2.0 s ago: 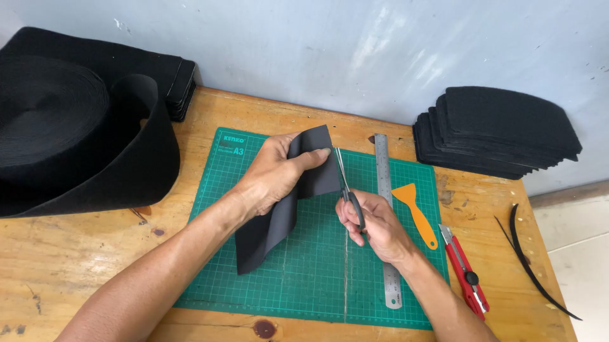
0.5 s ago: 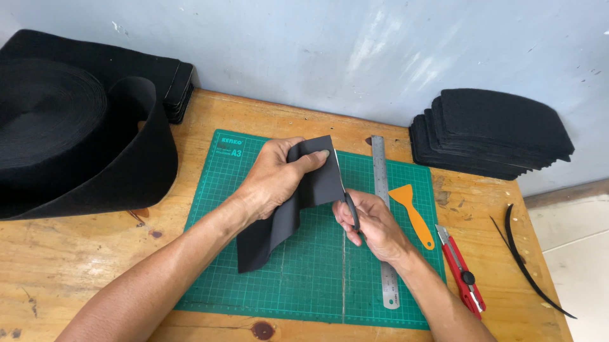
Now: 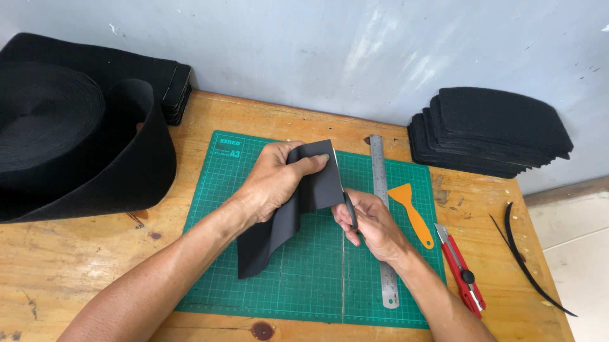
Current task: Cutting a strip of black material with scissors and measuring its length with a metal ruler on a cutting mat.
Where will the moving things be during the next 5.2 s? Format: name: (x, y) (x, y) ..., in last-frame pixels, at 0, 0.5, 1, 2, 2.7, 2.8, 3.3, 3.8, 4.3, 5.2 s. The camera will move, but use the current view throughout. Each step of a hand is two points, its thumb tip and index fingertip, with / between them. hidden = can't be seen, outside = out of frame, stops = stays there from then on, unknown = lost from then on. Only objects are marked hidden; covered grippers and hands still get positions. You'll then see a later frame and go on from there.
rectangular strip of black material: (287, 207) (287, 210) (286, 211) (285, 211) (316, 193) (310, 180) (318, 174) (279, 118) (281, 117) (285, 121)
black-handled scissors: (344, 194) (345, 192) (344, 191) (342, 190) (401, 159) (394, 163) (360, 170) (346, 191) stops
left hand: (320, 160)/(317, 166) (327, 164)/(326, 170) (327, 168)/(326, 173) (326, 166)/(325, 171) (318, 218)/(317, 200) (323, 196)/(320, 179) (346, 202)/(338, 172) (306, 144)/(295, 120) (306, 142)/(297, 120) (311, 146)/(301, 123)
right hand: (337, 207)/(339, 220) (336, 208)/(339, 220) (334, 207)/(338, 218) (336, 207)/(339, 221) (379, 169)/(391, 168) (374, 169)/(379, 172) (346, 186)/(363, 179) (346, 203)/(341, 222) (342, 209)/(342, 224) (341, 211)/(342, 224)

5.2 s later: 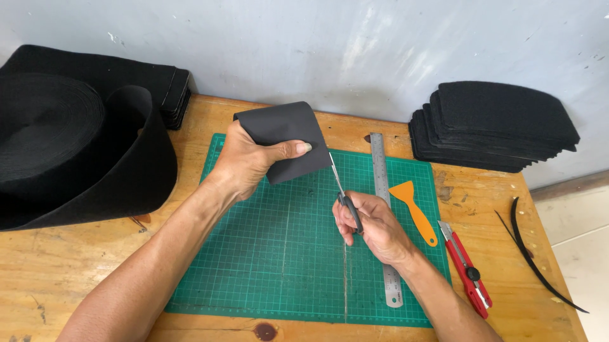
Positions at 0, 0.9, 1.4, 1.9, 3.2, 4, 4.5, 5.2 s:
rectangular strip of black material: (281, 122) (283, 124) (283, 122) (283, 123) (289, 130) (291, 133) (294, 137) (285, 128)
left hand: (308, 145)/(298, 123) (307, 148)/(299, 125) (308, 149)/(298, 126) (309, 148)/(299, 126) (316, 156)/(307, 133) (320, 161)/(309, 136) (322, 166)/(313, 140) (314, 156)/(303, 132)

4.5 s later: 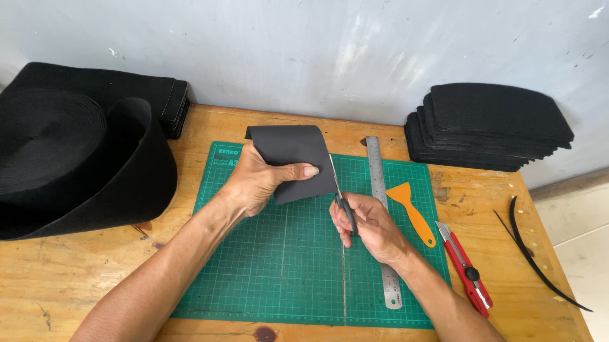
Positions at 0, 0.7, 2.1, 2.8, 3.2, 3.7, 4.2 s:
rectangular strip of black material: (288, 143) (280, 134) (284, 136) (283, 136) (288, 141) (300, 149) (291, 144)
black-handled scissors: (341, 196) (342, 197) (339, 197) (341, 196) (342, 196) (369, 180) (357, 183)
left hand: (317, 170)/(307, 145) (309, 160)/(297, 137) (310, 163)/(299, 141) (310, 164)/(300, 142) (316, 171)/(305, 148) (327, 182)/(315, 156) (317, 160)/(305, 146)
right hand: (335, 214)/(340, 226) (340, 210)/(339, 226) (333, 211)/(339, 225) (336, 212)/(341, 227) (337, 213)/(343, 227) (354, 193)/(349, 191) (349, 198)/(346, 201)

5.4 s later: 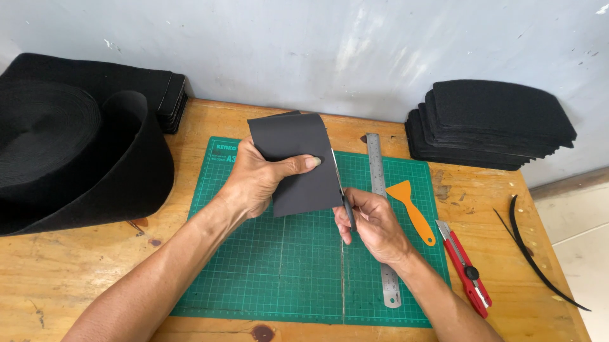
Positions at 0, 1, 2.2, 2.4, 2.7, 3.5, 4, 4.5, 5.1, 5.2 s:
rectangular strip of black material: (294, 144) (300, 146) (292, 139) (292, 140) (286, 136) (301, 155) (291, 144) (297, 149) (298, 152) (298, 154)
black-handled scissors: (343, 192) (345, 192) (347, 194) (341, 195) (344, 196) (356, 189) (343, 197) stops
left hand: (319, 159)/(306, 144) (323, 166)/(310, 147) (312, 155)/(299, 141) (315, 157)/(300, 143) (308, 151)/(294, 137) (321, 162)/(307, 150) (310, 144)/(296, 135) (313, 152)/(299, 142) (319, 157)/(305, 146) (321, 159)/(305, 146)
right hand: (335, 209)/(340, 223) (338, 210)/(342, 223) (343, 210)/(340, 224) (333, 211)/(340, 228) (340, 211)/(340, 227) (342, 209)/(352, 194) (342, 211)/(343, 222) (340, 216)/(342, 226) stops

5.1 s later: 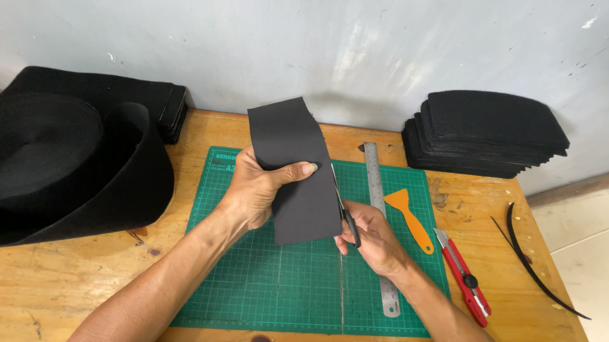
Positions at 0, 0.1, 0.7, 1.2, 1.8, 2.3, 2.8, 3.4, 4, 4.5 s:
rectangular strip of black material: (296, 161) (297, 163) (305, 170) (306, 174) (295, 164) (304, 175) (292, 173) (295, 176) (297, 181) (298, 184)
black-handled scissors: (342, 206) (341, 206) (343, 202) (344, 199) (340, 204) (350, 199) (349, 195) (340, 203) stops
left hand: (317, 166)/(303, 155) (318, 168)/(303, 155) (325, 178)/(311, 164) (327, 182)/(311, 166) (318, 166)/(303, 153) (323, 176)/(308, 164) (311, 158)/(295, 149) (318, 163)/(303, 154) (321, 164)/(306, 158) (322, 167)/(307, 161)
right hand: (338, 223)/(341, 236) (336, 223)/(338, 233) (336, 218)/(341, 232) (337, 214)/(345, 231) (333, 223)/(339, 234) (339, 216)/(347, 213) (344, 208)/(338, 219) (334, 217)/(338, 234) (335, 216)/(334, 230) (333, 222)/(338, 233)

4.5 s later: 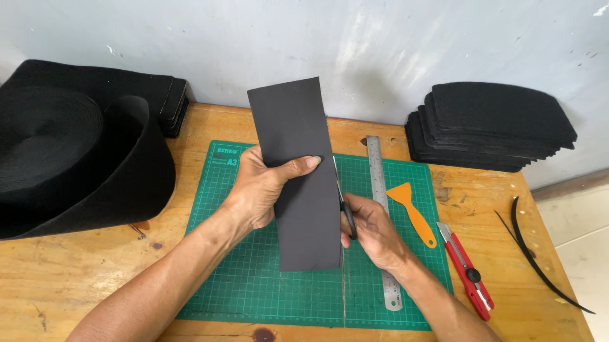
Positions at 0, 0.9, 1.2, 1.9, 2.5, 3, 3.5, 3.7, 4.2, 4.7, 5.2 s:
rectangular strip of black material: (300, 178) (306, 183) (307, 185) (299, 196) (304, 201) (305, 205) (309, 207) (307, 213) (310, 209) (299, 213) (303, 220)
left hand: (325, 161)/(309, 155) (328, 166)/(314, 160) (321, 158)/(307, 152) (318, 157)/(302, 148) (324, 161)/(305, 152) (326, 158)/(309, 154) (327, 165)/(312, 160) (328, 168)/(314, 162) (326, 162)/(311, 157) (311, 159)/(296, 145) (313, 158)/(297, 145)
right hand: (335, 216)/(340, 227) (348, 208)/(352, 225) (327, 223)/(339, 223) (335, 215)/(336, 227) (339, 213)/(337, 233) (337, 214)/(339, 229) (336, 213)/(338, 229) (332, 210)/(335, 229) (345, 211)/(353, 225) (332, 220)/(333, 227) (343, 214)/(344, 227)

